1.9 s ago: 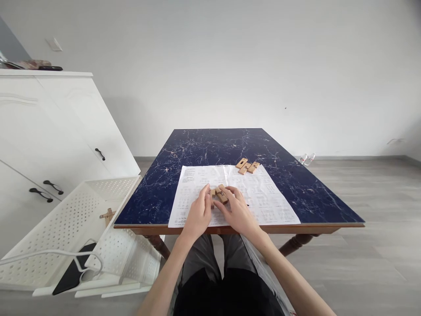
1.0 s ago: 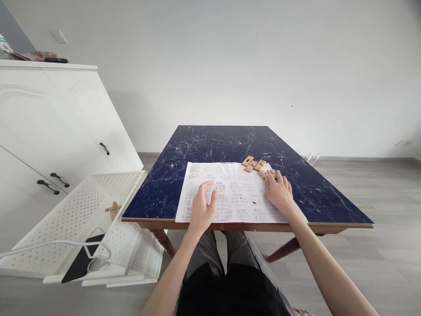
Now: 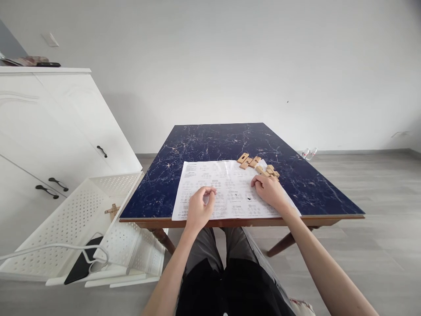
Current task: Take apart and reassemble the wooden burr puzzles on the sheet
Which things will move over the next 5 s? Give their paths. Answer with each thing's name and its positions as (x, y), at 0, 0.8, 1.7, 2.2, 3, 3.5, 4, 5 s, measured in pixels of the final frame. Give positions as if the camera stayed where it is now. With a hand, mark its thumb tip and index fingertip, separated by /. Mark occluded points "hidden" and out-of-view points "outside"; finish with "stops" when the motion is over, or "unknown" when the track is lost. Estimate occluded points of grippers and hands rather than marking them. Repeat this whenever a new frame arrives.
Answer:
pale wooden burr puzzle (short notched blocks): (269, 171) (269, 171) (257, 174) (235, 177) (235, 177) (235, 177) (235, 177) (202, 177)
brown wooden burr puzzle (flat slotted slats): (249, 161) (249, 161) (249, 161) (235, 156) (232, 156) (230, 162) (229, 166) (194, 164)
left hand: (215, 192)/(218, 194) (215, 192)/(219, 194) (215, 193)/(218, 195) (215, 194)/(218, 195) (214, 195)/(219, 197) (215, 195)/(219, 196) (221, 191)/(223, 189) (210, 171)/(211, 165)
right hand: (259, 182)/(253, 188) (260, 181)/(254, 185) (251, 178)/(249, 169) (238, 158)/(242, 152) (231, 157)/(229, 154) (226, 162)/(227, 161) (247, 151)/(240, 154) (245, 158)/(242, 159)

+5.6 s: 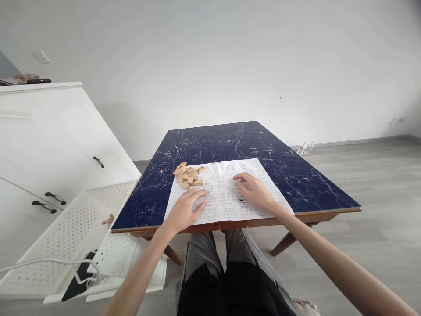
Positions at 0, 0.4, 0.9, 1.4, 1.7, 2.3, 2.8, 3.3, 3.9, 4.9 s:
pale wooden burr puzzle (short notched blocks): (189, 180) (189, 180) (189, 180) (189, 180) (189, 180) (189, 180) (189, 180) (189, 180) (189, 180) (202, 189)
left hand: (206, 202)/(210, 193) (207, 201)/(209, 190) (205, 201)/(207, 191) (202, 199)/(206, 193) (201, 197)/(205, 194) (200, 197)/(204, 194) (198, 196)/(202, 193) (196, 195)/(199, 194) (192, 191)/(187, 176) (206, 195)/(204, 188)
right hand: (236, 181)/(232, 179) (238, 183)/(235, 186) stops

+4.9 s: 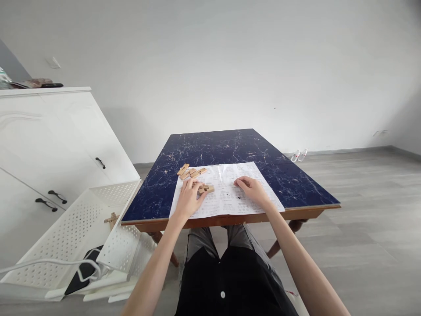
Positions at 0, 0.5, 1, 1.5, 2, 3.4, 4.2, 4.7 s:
pale wooden burr puzzle (short notched blocks): (204, 188) (215, 192) (212, 191) (213, 190) (214, 189) (208, 188) (206, 190) (206, 191)
left hand: (208, 192)/(206, 186) (214, 197)/(211, 184) (203, 196)/(201, 195) (198, 188)/(204, 189) (202, 188)/(204, 187) (205, 190)/(205, 187) (215, 197)/(207, 184) (214, 202)/(203, 181)
right hand: (238, 181)/(235, 185) (223, 196)/(223, 190) (223, 197)/(228, 191) (223, 196)/(224, 195) (223, 196)/(224, 194) (212, 190)/(213, 188) stops

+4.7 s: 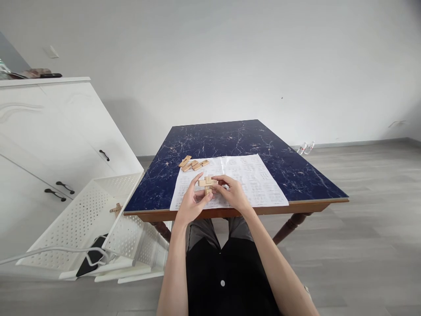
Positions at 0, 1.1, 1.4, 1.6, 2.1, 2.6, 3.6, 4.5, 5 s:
pale wooden burr puzzle (short notched blocks): (207, 183) (207, 186) (208, 186) (208, 186) (210, 188) (210, 190) (211, 191) (247, 159) (256, 157)
left hand: (213, 194)/(203, 173) (216, 194)/(205, 179) (216, 194)/(206, 178) (217, 195)/(207, 178) (220, 198)/(210, 180) (219, 200)/(212, 181) (218, 200)/(211, 185) (206, 191)/(203, 178) (204, 190)/(203, 183)
right hand: (214, 185)/(210, 179) (224, 188)/(221, 186) (221, 189)/(219, 185) (220, 190)/(216, 187) (221, 190)/(214, 187) (220, 192)/(214, 190) (217, 189)/(216, 189) (249, 158)/(249, 164) (254, 167)/(261, 163)

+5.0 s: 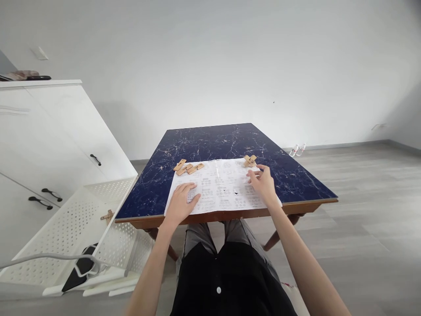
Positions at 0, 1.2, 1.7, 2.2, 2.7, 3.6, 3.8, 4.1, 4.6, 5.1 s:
brown wooden burr puzzle (flat slotted slats): (187, 168) (208, 180) (204, 184) (201, 181) (205, 176) (206, 181) (209, 183) (210, 184) stops
left hand: (199, 194)/(198, 187) (212, 184)/(206, 174) (197, 181)/(194, 185) (194, 178)/(192, 184) (201, 181)/(203, 176) (205, 193)/(205, 180) (207, 195)/(209, 182) (210, 196)/(211, 185) (209, 195)/(210, 185) (215, 201)/(209, 183)
right hand: (249, 170)/(255, 166) (244, 177)/(242, 181) (226, 186)/(221, 181) (216, 190)/(223, 190) (211, 178)/(216, 188) (215, 179)/(215, 187) (214, 181)/(214, 188) (214, 180)/(216, 189) stops

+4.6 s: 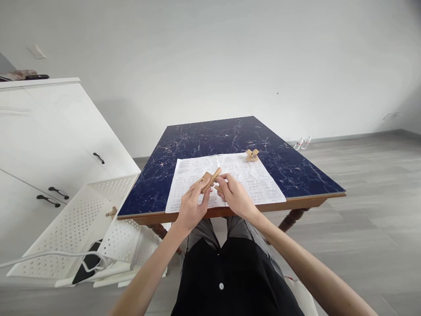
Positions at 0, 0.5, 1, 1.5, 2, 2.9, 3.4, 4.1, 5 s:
brown wooden burr puzzle (flat slotted slats): (210, 179) (211, 181) (203, 189) (197, 188) (194, 187) (196, 182) (199, 184) (199, 188) (204, 190)
left hand: (209, 191)/(210, 181) (215, 197)/(209, 179) (198, 186)/(208, 188) (185, 178)/(195, 185) (180, 178)/(191, 184) (186, 181)/(190, 186) (191, 186)/(192, 187) (193, 189)/(191, 190) (198, 194)/(193, 194)
right hand: (217, 177)/(216, 185) (217, 175)/(218, 186) (205, 188)/(211, 196) (193, 189)/(193, 199) (197, 185)/(197, 199) (205, 175)/(204, 185) (203, 184)/(210, 189) (201, 193)/(209, 195) (206, 202)/(206, 212)

